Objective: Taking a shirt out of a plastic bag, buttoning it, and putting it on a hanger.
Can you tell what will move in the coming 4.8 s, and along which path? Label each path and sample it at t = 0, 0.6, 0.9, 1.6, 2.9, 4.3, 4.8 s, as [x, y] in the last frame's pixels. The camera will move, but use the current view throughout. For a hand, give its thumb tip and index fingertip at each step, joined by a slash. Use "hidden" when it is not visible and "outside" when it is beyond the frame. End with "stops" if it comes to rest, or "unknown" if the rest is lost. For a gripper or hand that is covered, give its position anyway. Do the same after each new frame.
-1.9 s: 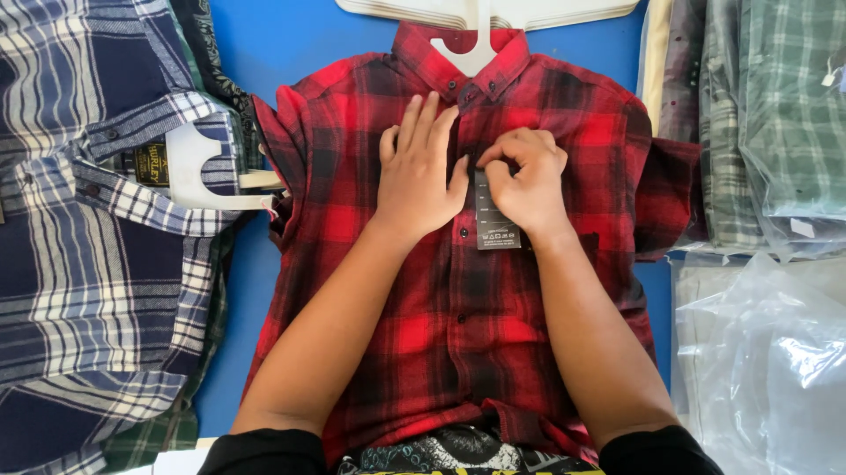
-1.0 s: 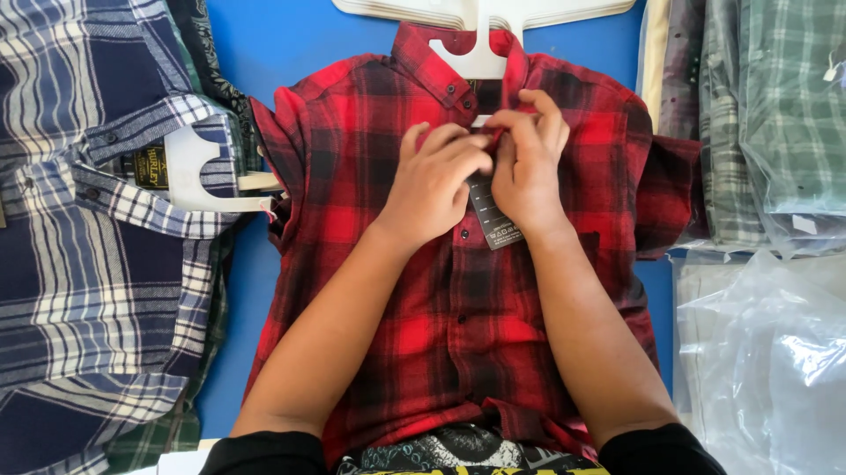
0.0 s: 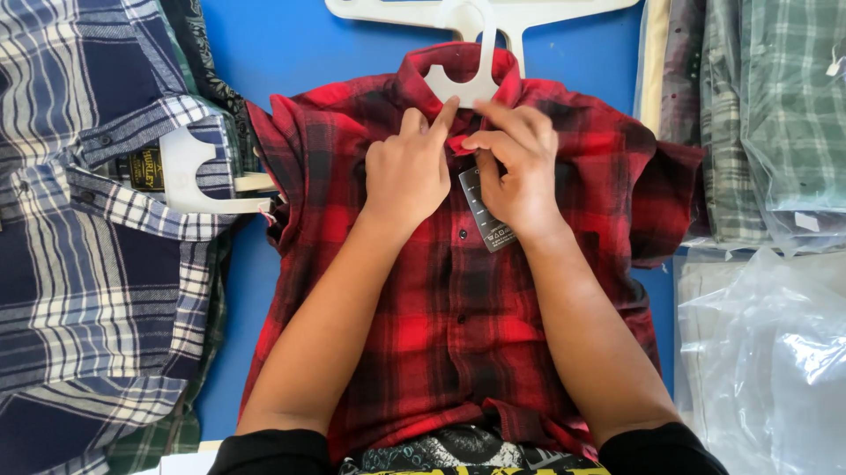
left hand: [435, 144]/[453, 103] [459, 130]/[454, 125] [435, 121]/[431, 115] [458, 141]/[460, 127] [464, 145]/[459, 131] [467, 155]/[475, 138] [462, 140]/[464, 125]
right hand: [479, 143]/[468, 146] [474, 154]/[466, 153] [470, 158]/[466, 157] [474, 145]/[475, 139] [482, 139]/[481, 135] [489, 138]/[485, 131] [475, 143]/[483, 123]

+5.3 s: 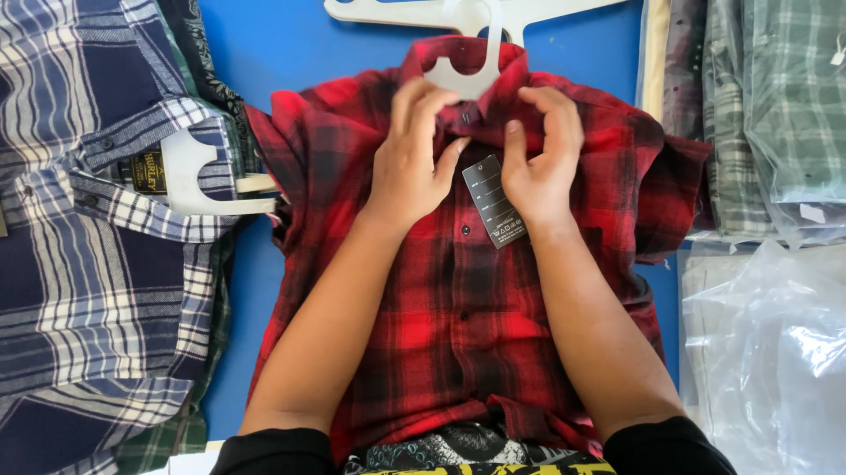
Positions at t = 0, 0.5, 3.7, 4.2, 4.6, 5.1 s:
red and black plaid shirt: [465, 251] [469, 244] [288, 163] [4, 297] outside [113, 230]
white plastic hanger: [472, 79] [481, 69] hidden [308, 156] [290, 140] [287, 171]
left hand: [459, 139]/[454, 96] [449, 128]/[439, 93] [150, 384]/[161, 291] unknown
right hand: [519, 120]/[522, 95] [519, 124]/[534, 98] outside [277, 212]/[241, 166] [254, 156]/[270, 120] [257, 201]/[243, 119]

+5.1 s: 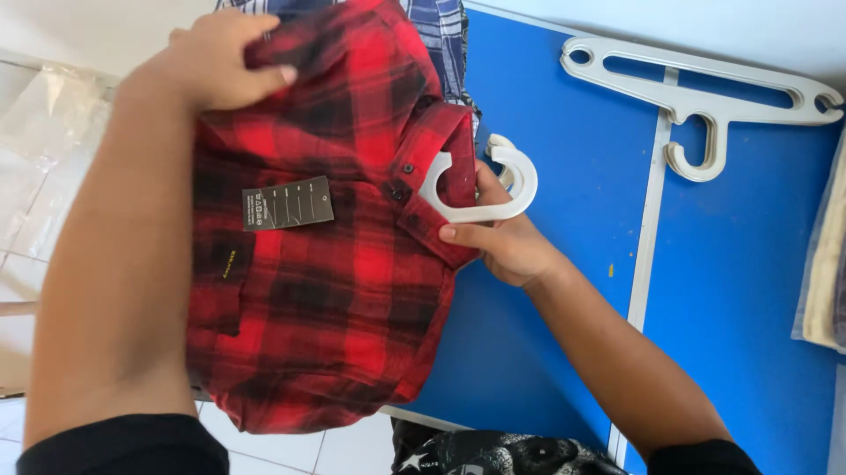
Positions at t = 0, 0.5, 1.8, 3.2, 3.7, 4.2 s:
red and black plaid shirt: [304, 218] [306, 218] [286, 197] [292, 186] stops
white plastic hanger: [469, 211] [459, 173] [455, 202] [469, 177] [479, 179] [465, 162]
left hand: [282, 71]/[272, 51] [275, 34]/[265, 39] unknown
right hand: [442, 229]/[446, 162] [429, 188]/[449, 140] [439, 223]/[437, 204] [484, 211]/[503, 147] [476, 214]/[495, 162] [515, 223]/[524, 173]

